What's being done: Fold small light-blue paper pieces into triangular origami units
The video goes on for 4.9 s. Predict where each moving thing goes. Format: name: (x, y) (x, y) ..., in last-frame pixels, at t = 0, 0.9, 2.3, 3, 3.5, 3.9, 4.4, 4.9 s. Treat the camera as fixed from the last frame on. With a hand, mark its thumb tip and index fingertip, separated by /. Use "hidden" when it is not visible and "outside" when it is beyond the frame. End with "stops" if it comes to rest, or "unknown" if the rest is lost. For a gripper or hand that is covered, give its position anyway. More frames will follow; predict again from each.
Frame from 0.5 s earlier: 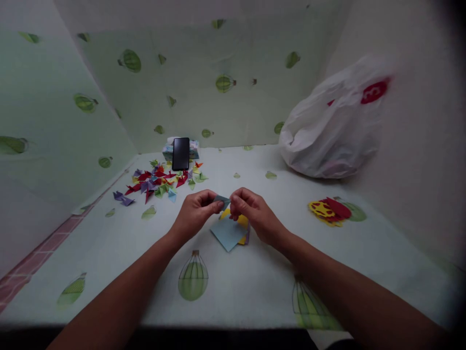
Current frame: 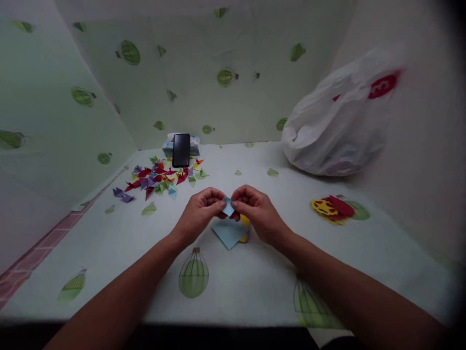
left hand: (229, 203)/(226, 201) (226, 201)/(224, 199) (225, 197)/(220, 196) (226, 200)/(223, 195) (227, 201)/(224, 194) (223, 194)/(226, 194) (228, 200)/(226, 199) (229, 203)/(225, 199)
right hand: (229, 204)/(234, 202) (233, 204)/(233, 201) (239, 195)/(239, 197) (231, 201)/(235, 209) stops

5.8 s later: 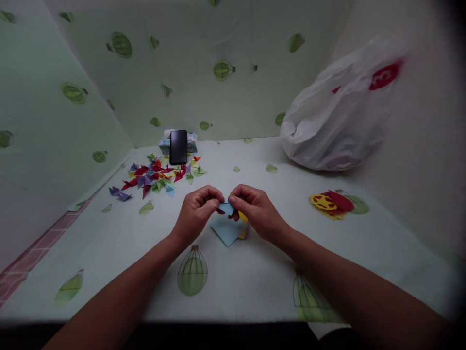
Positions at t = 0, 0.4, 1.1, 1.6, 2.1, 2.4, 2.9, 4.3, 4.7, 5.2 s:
small light-blue folded paper: (226, 208) (228, 206) (227, 201) (227, 200) (229, 202) (229, 203) (229, 203) (229, 196) stops

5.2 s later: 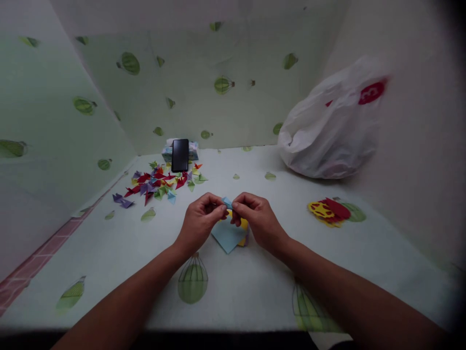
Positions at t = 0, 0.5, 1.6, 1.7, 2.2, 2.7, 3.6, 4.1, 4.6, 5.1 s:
right hand: (231, 205)/(233, 213) (232, 205)/(237, 213) (227, 207)/(233, 215) (228, 207)/(235, 215) (229, 208)/(235, 216) (228, 206)/(234, 214) (228, 207)/(234, 216) (227, 207)/(231, 214) (227, 207)/(231, 214) (224, 211)/(226, 212)

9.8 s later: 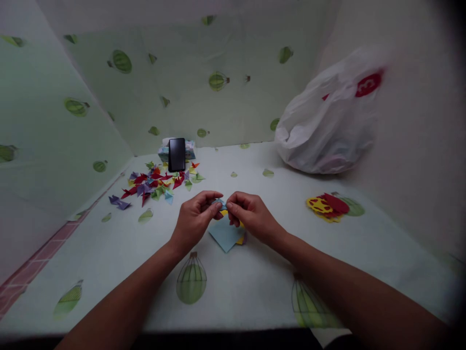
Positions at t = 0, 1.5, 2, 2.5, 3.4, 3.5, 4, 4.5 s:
left hand: (224, 203)/(222, 197) (225, 204)/(220, 204) (224, 205)/(220, 207) (224, 206)/(219, 208) (221, 204)/(215, 200) stops
right hand: (225, 205)/(228, 212) (228, 199)/(233, 209) (226, 201)/(231, 210) (226, 203)/(229, 212) (222, 209)/(226, 207) (223, 208)/(225, 199) (223, 208)/(224, 211) (222, 209)/(227, 206)

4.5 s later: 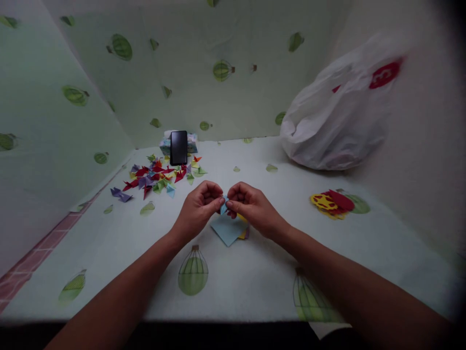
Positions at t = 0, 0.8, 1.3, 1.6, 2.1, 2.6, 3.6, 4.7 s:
small light-blue folded paper: (224, 205) (230, 196) (230, 197) (229, 199) (227, 199) (227, 198) (231, 205) (225, 199)
left hand: (227, 199)/(221, 195) (231, 198)/(230, 204) (232, 198)/(229, 207) (232, 198)/(226, 209) (225, 195)/(220, 207) (226, 195)/(220, 207) (232, 202)/(230, 215) (224, 194)/(221, 207)
right hand: (225, 203)/(230, 200) (230, 194)/(238, 200) (227, 196)/(237, 203) (227, 197)/(237, 204) (227, 198)/(231, 207) stops

